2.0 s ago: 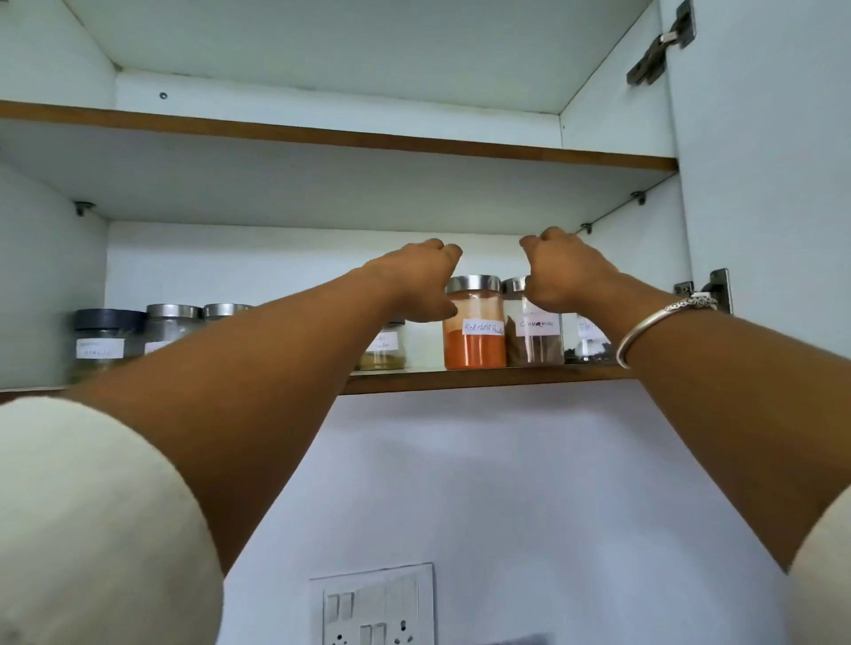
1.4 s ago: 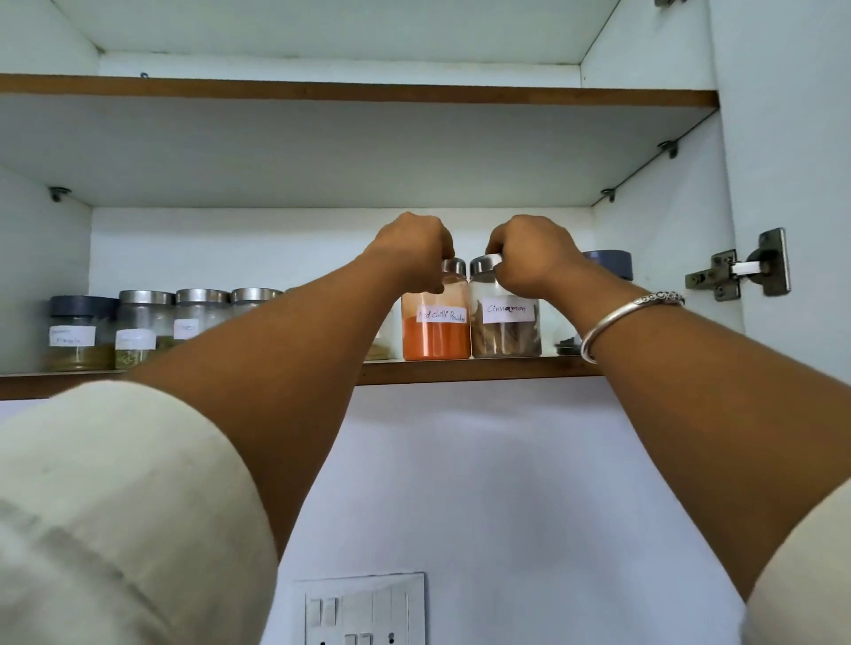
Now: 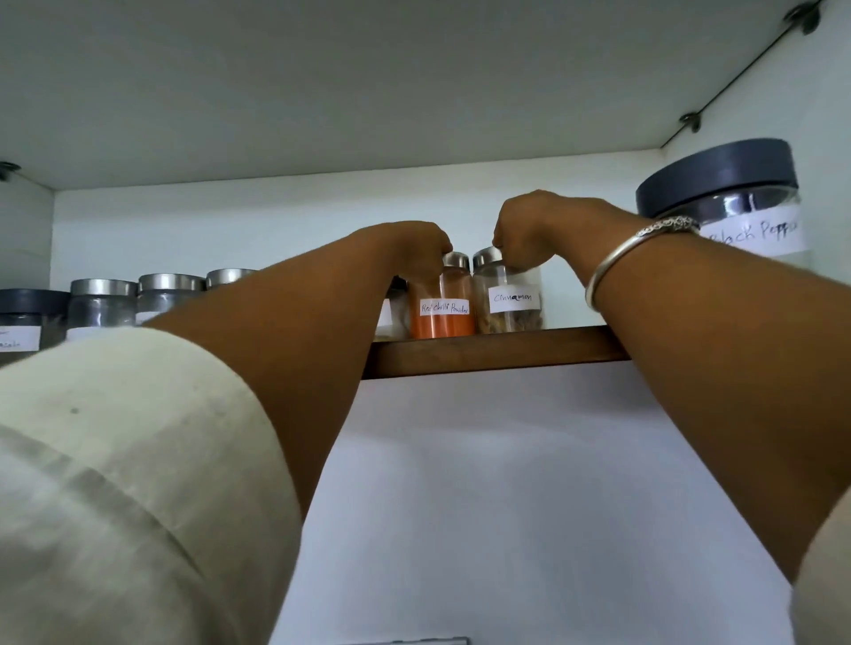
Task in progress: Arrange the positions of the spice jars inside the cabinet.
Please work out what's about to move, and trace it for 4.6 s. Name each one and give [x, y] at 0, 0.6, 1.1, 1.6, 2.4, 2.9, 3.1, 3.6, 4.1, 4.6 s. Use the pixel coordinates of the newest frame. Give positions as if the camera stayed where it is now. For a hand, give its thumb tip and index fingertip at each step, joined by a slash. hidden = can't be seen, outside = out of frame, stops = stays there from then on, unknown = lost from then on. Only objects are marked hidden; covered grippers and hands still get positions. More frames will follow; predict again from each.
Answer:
black pepper jar with dark lid: [729, 226] [729, 226] [729, 226] [747, 227] [593, 290] [577, 297] [577, 297] [576, 296] [574, 297] [578, 285]
left hand: [432, 276]/[443, 262] [442, 282]/[442, 221] [498, 310]/[493, 312] [528, 301]/[503, 331] [529, 291]/[496, 328] [544, 276]/[509, 321] [533, 284]/[503, 334] [535, 279]/[503, 338] [537, 281]/[502, 338] [532, 285]/[500, 322]
right hand: [500, 258]/[511, 260] [519, 287]/[504, 260] [532, 246]/[511, 218] [693, 187]/[703, 195] [593, 253]/[577, 237] [600, 268]/[574, 263] [599, 271]/[585, 269] [596, 270]/[582, 267] [599, 272]/[575, 252] [539, 326]/[556, 340]

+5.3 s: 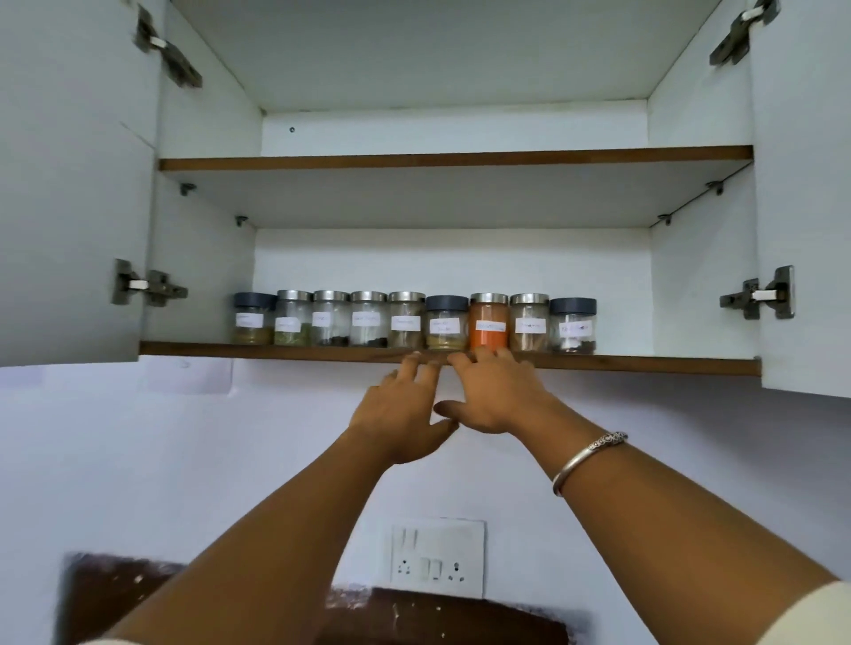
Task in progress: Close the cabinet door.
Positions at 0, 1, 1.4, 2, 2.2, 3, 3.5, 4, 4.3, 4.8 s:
left-hinged wooden cabinet door: [69, 173] [69, 173] [27, 110] [216, 152] [267, 151] [287, 179] [285, 202] [264, 201] stops
left hand: [459, 421]/[440, 357] outside outside outside [205, 416]/[227, 321] [383, 430]/[393, 344] [411, 432]/[406, 350] [414, 435]/[408, 354] [423, 467]/[418, 373] [677, 559]/[658, 404]
right hand: [434, 402]/[449, 359] outside outside outside/[36, 299] [218, 371]/[237, 354] [399, 367]/[422, 339] [414, 376]/[431, 332] [395, 420]/[431, 342] [421, 441]/[462, 356] [675, 528]/[760, 396]

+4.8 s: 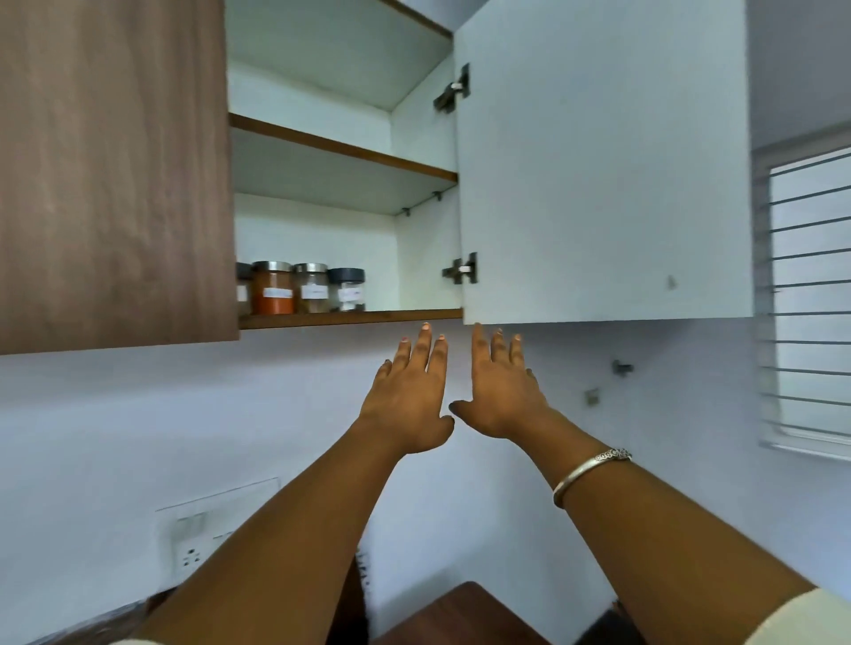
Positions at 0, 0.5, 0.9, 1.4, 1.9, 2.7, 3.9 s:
right-hinged wooden cabinet door: [605, 146] [605, 146] [613, 140] [593, 133] [455, 127] [394, 174] [373, 202]
left hand: [454, 411]/[440, 330] [682, 366]/[663, 286] [731, 349]/[731, 261] [689, 321]/[691, 236] [456, 332]/[439, 258] [267, 371]/[258, 292] [231, 385]/[225, 310]
right hand: [449, 398]/[481, 320] [665, 330]/[689, 256] [709, 312]/[759, 243] [672, 272]/[683, 258] [429, 285]/[450, 231] [246, 353]/[270, 274] [216, 359]/[246, 289]

